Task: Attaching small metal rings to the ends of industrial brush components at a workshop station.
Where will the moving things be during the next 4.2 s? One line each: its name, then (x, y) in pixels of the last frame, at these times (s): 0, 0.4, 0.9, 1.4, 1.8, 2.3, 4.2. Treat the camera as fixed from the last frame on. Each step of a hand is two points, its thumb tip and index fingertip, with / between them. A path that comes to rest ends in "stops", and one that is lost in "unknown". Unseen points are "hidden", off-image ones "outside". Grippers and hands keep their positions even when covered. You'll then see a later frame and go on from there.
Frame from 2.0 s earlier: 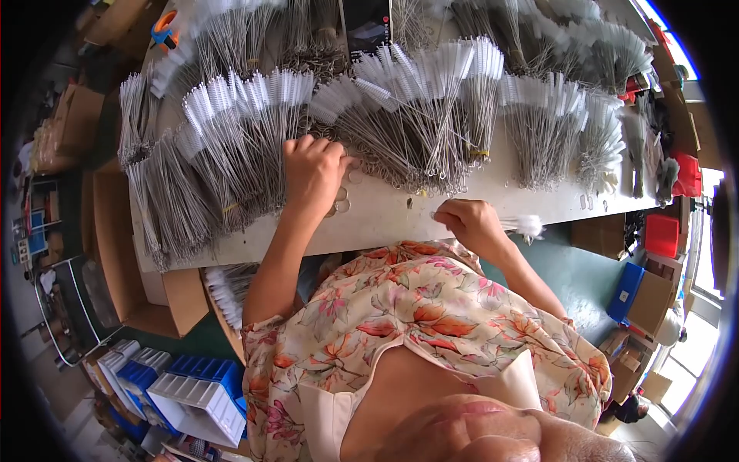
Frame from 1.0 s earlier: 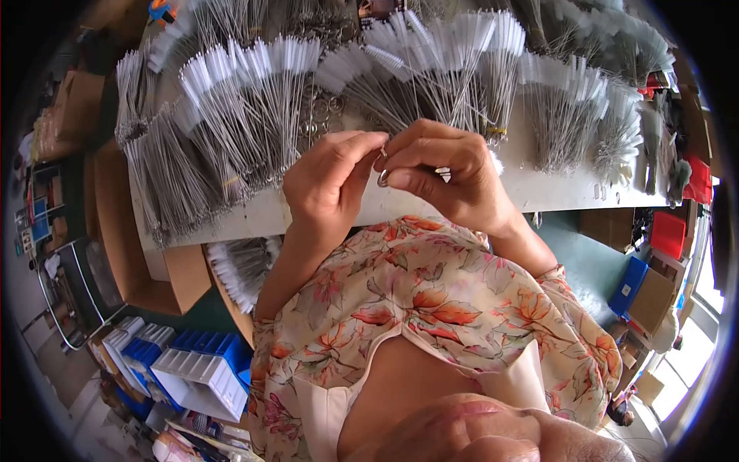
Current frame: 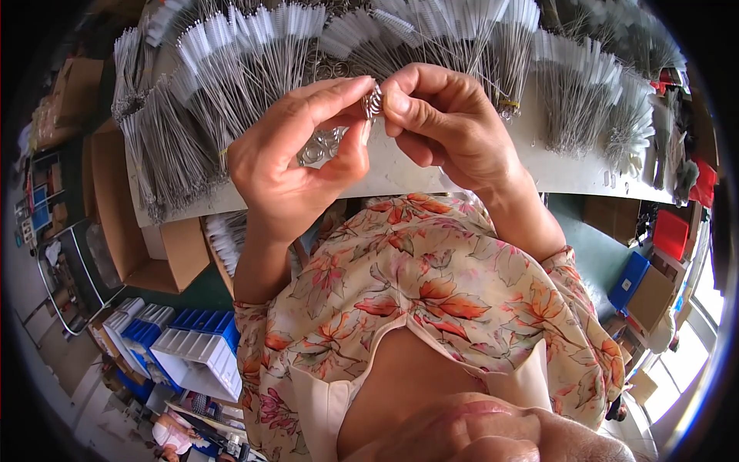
bunch of white-bristled wire brushes: (379, 106) (367, 125) (445, 162) (428, 161) stops
small metal split ring: (368, 104) (356, 120) (353, 171) (354, 164) stops
bunch of white-bristled wire brushes: hidden hidden hidden hidden outside (566, 40) (689, 125)
white-bristled wire brush: hidden hidden hidden hidden (152, 117) (153, 132) (226, 60)
left hand: (358, 115)/(358, 79) (346, 118)/(354, 81) (312, 70)/(307, 62) (308, 61)/(298, 64) (154, 120)/(159, 110) (170, 138)/(168, 140) (275, 85)/(289, 66)
right hand: (398, 94)/(383, 111) (375, 120)/(379, 127) (374, 171)/(367, 167) (448, 40)/(451, 46) outside (592, 4)/(578, 8) (664, 111)/(664, 96)

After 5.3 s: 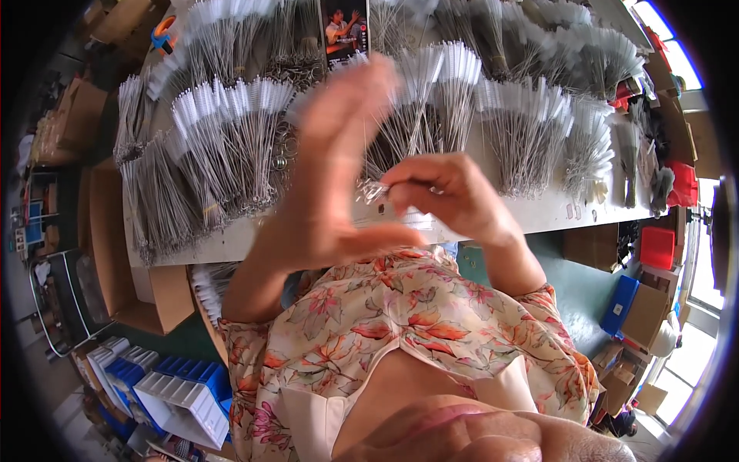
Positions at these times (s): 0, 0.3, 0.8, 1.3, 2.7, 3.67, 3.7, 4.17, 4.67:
bunch of white-bristled wire brushes: (380, 228) (380, 228) (380, 228) (416, 213) (338, 205) (313, 190) (315, 192) (251, 252) (242, 283)
small metal split ring: (312, 235) (312, 235) (312, 235) (319, 214) (316, 198) (283, 197) (286, 199) (206, 260) hidden
bunch of white-bristled wire brushes: (398, 202) (395, 225) (533, 220) (419, 215) (325, 195) (306, 193) (305, 194) (239, 276) (238, 289)
left hand: (424, 229)/(396, 80) (403, 241)/(398, 213) (306, 219)/(297, 213) (312, 215)/(313, 213) (304, 191)/(308, 161) (275, 188)/(290, 178) (282, 193)/(295, 184) (188, 236)/(208, 219) (262, 275)/(260, 274)
right hand: (398, 194)/(387, 188) (401, 220)/(398, 225) (482, 213)/(478, 211) (340, 243)/(339, 238) (338, 193)/(329, 192) (318, 196)/(310, 187) (318, 196)/(310, 187) (259, 236)/(255, 220) (316, 228)/(308, 221)

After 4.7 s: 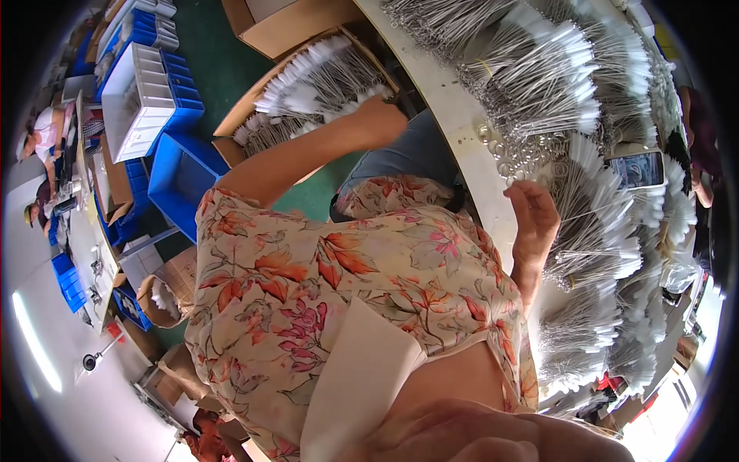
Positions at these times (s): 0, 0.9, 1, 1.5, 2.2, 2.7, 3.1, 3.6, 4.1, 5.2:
bunch of white-bristled wire brushes: hidden hidden hidden (661, 194) (663, 259) (652, 248) (663, 271) (637, 317) (692, 319) (507, 302)
white-bristled wire brush: hidden hidden hidden hidden (645, 98) (651, 86) hidden (629, 34) (693, 244) hidden
left hand: (391, 125)/(388, 123) outside outside outside (631, 93)/(626, 79) (641, 86)/(634, 76) unknown
right hand: (512, 193)/(516, 184) (639, 269)/(644, 262) (663, 269)/(663, 261) (659, 192)/(654, 197) (655, 263)/(653, 262) (644, 255)/(644, 255) (662, 282)/(660, 281) (634, 313)/(631, 318) (683, 323)/(690, 302) (511, 306)/(508, 303)

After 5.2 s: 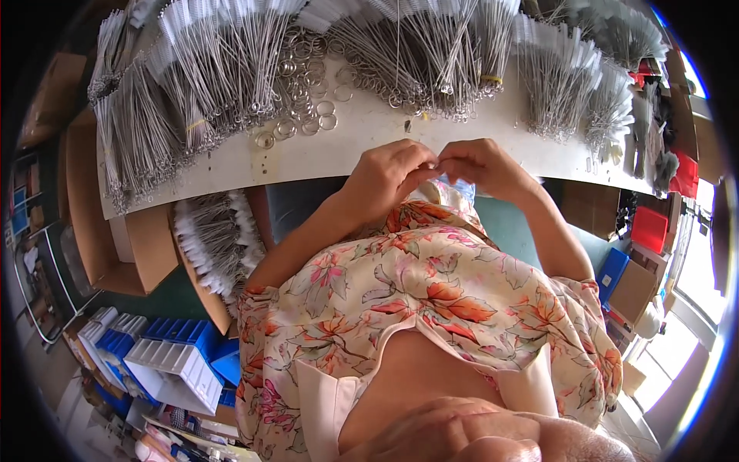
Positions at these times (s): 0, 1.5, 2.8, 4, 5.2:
bunch of white-bristled wire brushes: (439, 171) (447, 147) (389, 118) (413, 147) (413, 147)
small metal split ring: hidden (374, 115) (359, 119) (332, 162) (332, 162)
left hand: (432, 173)/(433, 153) (373, 103)/(382, 87) (361, 112)/(374, 79) (235, 48)/(229, 54) (129, 148)/(128, 148)
right hand: (451, 165)/(449, 165) (395, 140)/(397, 130) (402, 114)/(396, 122) (444, 26)/(454, 31) (528, 55)/(531, 57)

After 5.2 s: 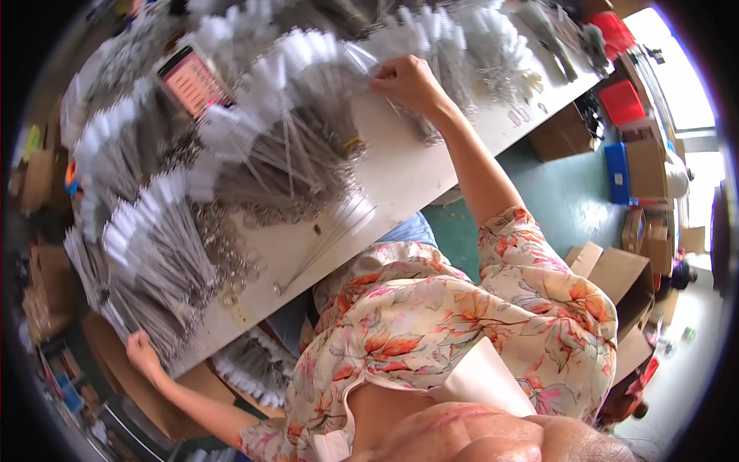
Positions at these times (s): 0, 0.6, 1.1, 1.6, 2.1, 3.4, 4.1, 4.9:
bunch of white-bristled wire brushes: (329, 243) (329, 243) (329, 243) (329, 243) (329, 243) (329, 243) (329, 243) (301, 293)
small metal split ring: (278, 288) (278, 288) (278, 288) (278, 288) (278, 288) (278, 288) (271, 288) (251, 317)
bunch of white-bristled wire brushes: (372, 67) (493, 21) (164, 113) (163, 330) (188, 328) (373, 289) (390, 228) (274, 303)
white-bristled wire brush: (120, 323) (105, 321) (149, 190) hidden hidden hidden hidden hidden
left hand: (140, 332)/(140, 332) (120, 331)/(115, 322) (196, 224)/(183, 204) (175, 319)/(183, 311) (187, 307)/(178, 300) (365, 291)/(354, 293) (276, 291)/(271, 294) (258, 318)/(232, 302)
right hand: (381, 74)/(388, 71) (489, 28)/(493, 27) (182, 165)/(170, 173) (229, 53)/(195, 90) (215, 197)/(212, 200) (376, 276)/(376, 281) (356, 242)/(345, 244) (279, 310)/(280, 309)

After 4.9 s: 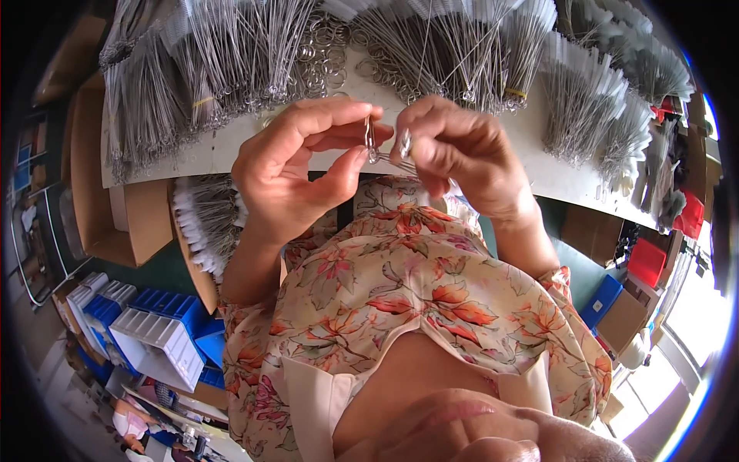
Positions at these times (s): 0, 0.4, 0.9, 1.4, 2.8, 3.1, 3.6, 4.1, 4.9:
bunch of white-bristled wire brushes: (398, 164) (398, 157) (363, 160) (367, 148) (249, 201) hidden hidden hidden hidden
small metal split ring: (369, 136) (379, 111) (365, 121) (346, 110) hidden hidden hidden hidden hidden
bunch of white-bristled wire brushes: (406, 146) (387, 115) (382, 124) (379, 130) (248, 202) hidden hidden hidden hidden
left hand: (362, 147)/(363, 103) (358, 110)/(370, 74) (360, 111)/(359, 98) (330, 98)/(347, 96) (250, 216)/(247, 214) (276, 216)/(277, 209) outside outside unknown
right hand: (412, 156)/(400, 158) (403, 115)/(393, 111) (398, 132)/(386, 127) (389, 133)/(378, 120) (340, 174)/(336, 169) (330, 178)/(324, 173) (542, 1)/outside outside outside

